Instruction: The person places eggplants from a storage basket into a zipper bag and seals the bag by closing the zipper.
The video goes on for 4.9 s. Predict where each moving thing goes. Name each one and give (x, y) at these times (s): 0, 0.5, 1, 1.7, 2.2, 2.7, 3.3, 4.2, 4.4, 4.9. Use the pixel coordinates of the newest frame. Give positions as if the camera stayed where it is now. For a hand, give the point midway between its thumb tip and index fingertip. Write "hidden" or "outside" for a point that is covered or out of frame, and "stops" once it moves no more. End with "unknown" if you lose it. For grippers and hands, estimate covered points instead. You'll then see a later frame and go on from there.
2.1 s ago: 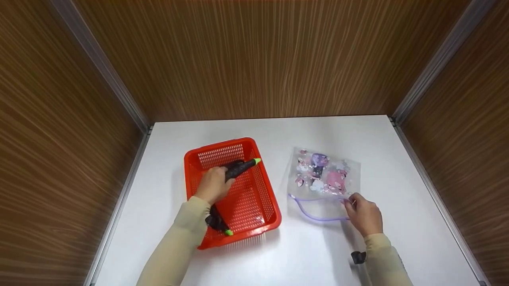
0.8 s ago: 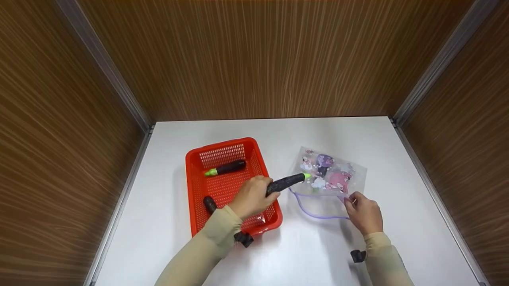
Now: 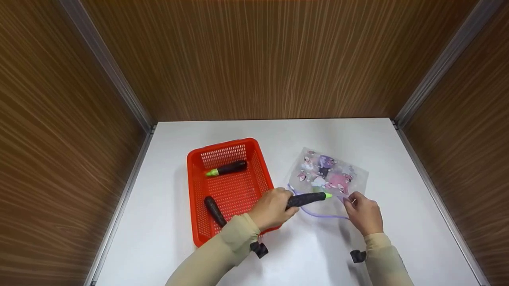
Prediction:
dark purple eggplant with green stem: (305, 199) (313, 202) (318, 204) (325, 206) (328, 207) (328, 205) (328, 199) hidden hidden hidden
left hand: (298, 205) (304, 206) (310, 207) (318, 207) (321, 209) (321, 206) (323, 203) (321, 197) stops

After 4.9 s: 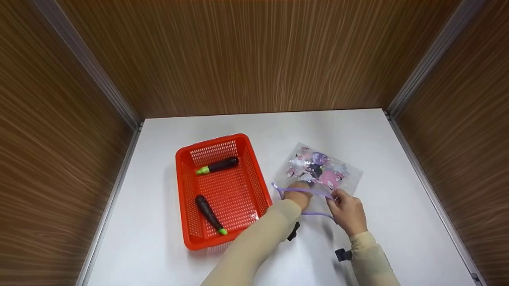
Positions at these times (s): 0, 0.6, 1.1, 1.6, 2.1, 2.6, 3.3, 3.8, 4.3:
left hand: (312, 191) (313, 193) (321, 200) (325, 206) (327, 207) (321, 197) (283, 168) (256, 162) (231, 157)

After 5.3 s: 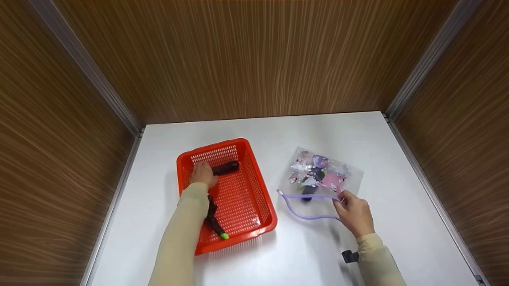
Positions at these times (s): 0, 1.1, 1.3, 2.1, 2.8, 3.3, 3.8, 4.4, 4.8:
dark purple eggplant with green stem: (220, 170) (221, 171) (221, 171) (223, 170) (226, 168) (228, 166) (230, 165) (242, 165) (253, 168)
left hand: (216, 169) (212, 179) (212, 179) (217, 178) (223, 174) (223, 173) (225, 172) (236, 170) (246, 171)

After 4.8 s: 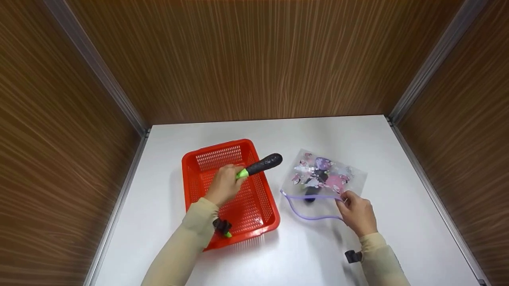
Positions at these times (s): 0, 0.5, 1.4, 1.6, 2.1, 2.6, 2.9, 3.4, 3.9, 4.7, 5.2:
dark purple eggplant with green stem: (258, 167) (271, 173) (291, 190) (294, 193) (301, 200) (309, 206) (311, 206) (315, 206) (318, 206) (321, 207) (322, 206)
left hand: (250, 171) (260, 176) (279, 190) (282, 193) (289, 198) (296, 204) (298, 207) (300, 209) (303, 211) (309, 212) (311, 212)

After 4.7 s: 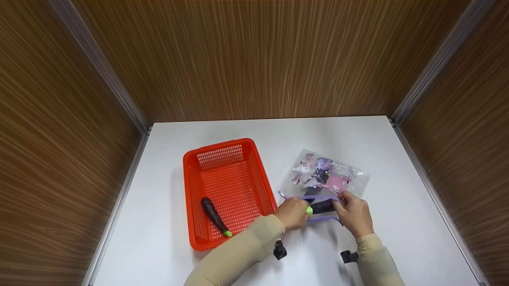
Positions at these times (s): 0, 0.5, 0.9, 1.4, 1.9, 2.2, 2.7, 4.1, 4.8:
dark purple eggplant with green stem: (322, 207) (323, 207) (323, 206) (324, 206) (324, 205) (324, 204) (324, 202) (319, 192) (314, 186)
left hand: (310, 213) (312, 212) (314, 212) (316, 211) (316, 210) (317, 211) (317, 209) (315, 200) (312, 194)

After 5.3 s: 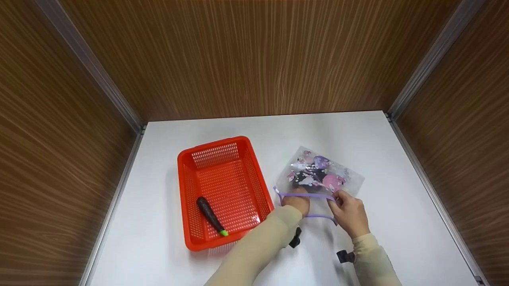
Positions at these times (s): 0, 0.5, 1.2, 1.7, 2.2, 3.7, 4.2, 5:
left hand: (306, 194) (306, 192) (318, 202) (325, 206) (325, 206) (306, 195) (285, 183) (254, 172)

